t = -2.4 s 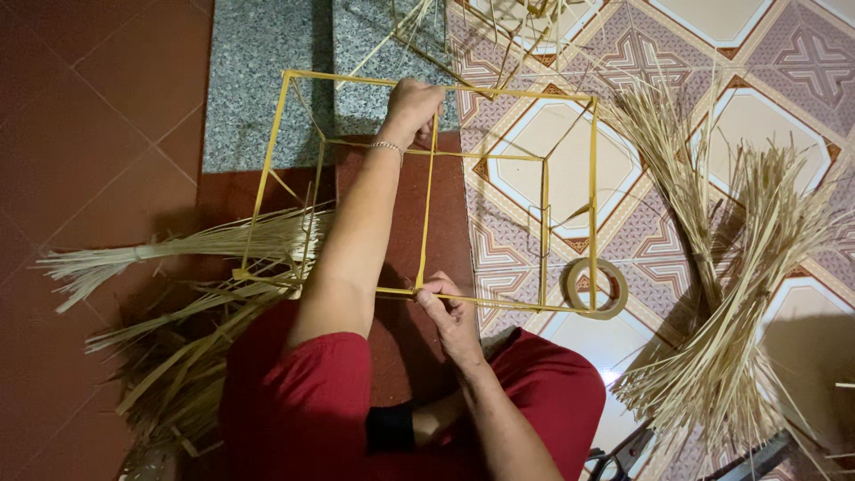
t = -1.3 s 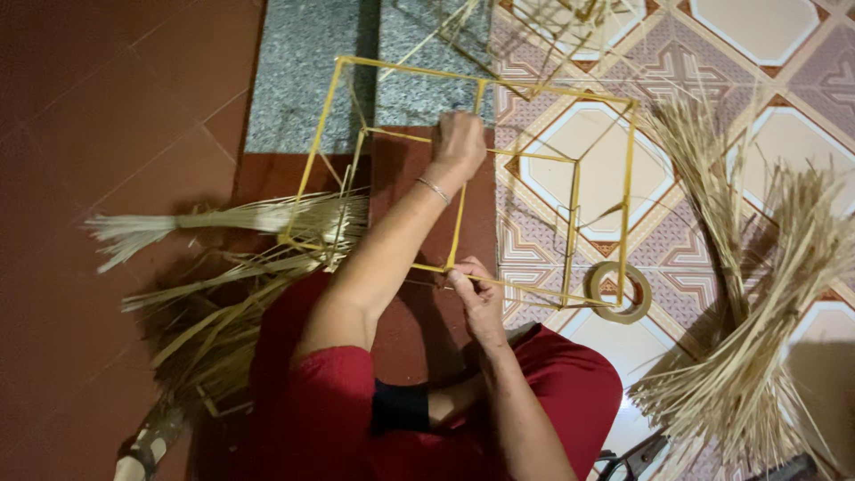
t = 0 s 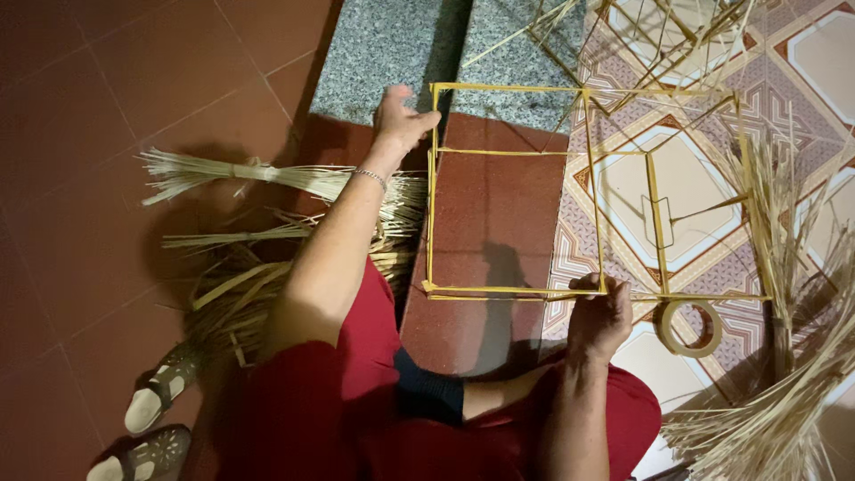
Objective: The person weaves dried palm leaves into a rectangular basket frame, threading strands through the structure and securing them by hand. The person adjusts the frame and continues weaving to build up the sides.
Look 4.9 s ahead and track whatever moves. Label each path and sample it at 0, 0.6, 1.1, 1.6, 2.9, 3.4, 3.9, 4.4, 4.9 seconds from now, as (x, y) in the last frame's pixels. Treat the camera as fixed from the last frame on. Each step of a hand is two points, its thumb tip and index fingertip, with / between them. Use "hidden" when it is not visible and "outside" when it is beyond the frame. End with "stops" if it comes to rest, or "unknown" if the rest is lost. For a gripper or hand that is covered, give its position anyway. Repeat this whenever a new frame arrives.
yellow rectangular basket frame: (588, 194) (590, 193) (593, 191) (594, 189) (598, 191) (599, 189) (599, 190) (601, 189) (610, 202)
left hand: (434, 118)/(418, 101) (431, 95)/(444, 102) (439, 97)/(438, 111) (446, 160)/(444, 169) (449, 177)/(436, 197) (445, 174)/(451, 189) (449, 233)/(457, 236) (432, 266)/(438, 265) (440, 271)/(443, 265)
right hand: (633, 286)/(610, 282) (626, 287)/(601, 283) (628, 287)/(605, 282) (631, 286)/(610, 281) (634, 276)/(610, 268) (635, 274)/(616, 264) (637, 275)/(610, 271) (640, 271)/(613, 268) (633, 277)/(600, 272)

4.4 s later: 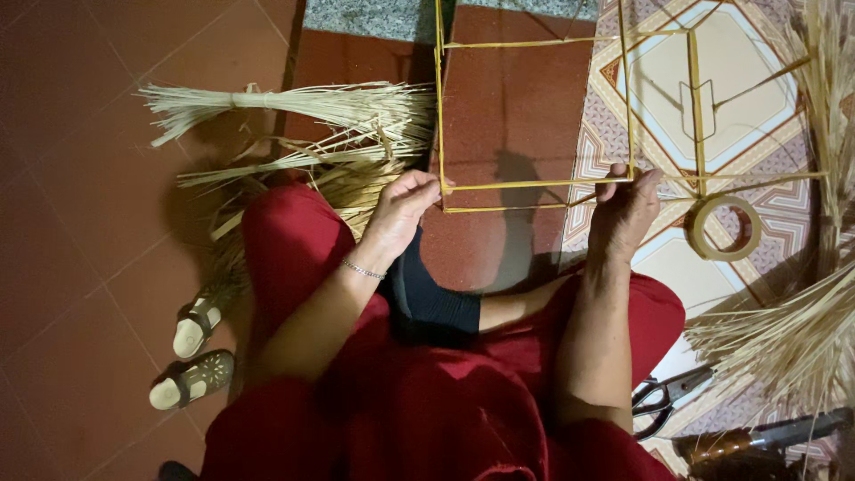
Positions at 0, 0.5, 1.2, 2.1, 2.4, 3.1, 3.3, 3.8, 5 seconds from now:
yellow rectangular basket frame: (621, 77) (631, 93) (610, 99) (588, 93) (593, 83) (563, 95) (547, 98) (538, 95) (552, 97)
left hand: (435, 185)/(441, 183) (442, 189)/(445, 182) (430, 170)/(406, 145) (495, 163)/(478, 162) (501, 171)/(525, 154) (475, 160)/(465, 163) (500, 170)/(495, 166) (489, 162)/(480, 163) (524, 85)/(506, 93)
right hand: (664, 173)/(634, 173) (656, 181)/(619, 180) (600, 181)/(597, 179) (537, 197)/(537, 192) (559, 202)/(565, 194) (689, 240)/(667, 216) (673, 235)/(658, 231) (670, 234)/(652, 237) (666, 246)/(633, 254)

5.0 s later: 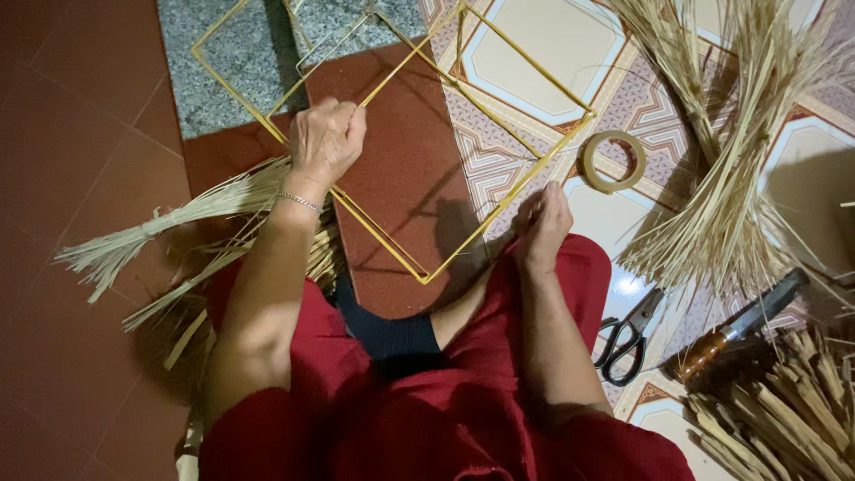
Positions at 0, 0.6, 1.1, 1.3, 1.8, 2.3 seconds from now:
yellow rectangular basket frame: (390, 104) (390, 111) (383, 114) (373, 117) (367, 115) (361, 119)
left hand: (358, 105)/(350, 118) (492, 213)/(495, 207) (474, 219)/(463, 226) (463, 224)/(451, 227) (470, 209)/(469, 211) (471, 203)/(471, 205)
right hand: (554, 185)/(532, 205) (524, 186)/(526, 185) (519, 179)/(513, 178) (513, 185)/(514, 167) (504, 183)/(506, 174) (522, 171)/(522, 175)

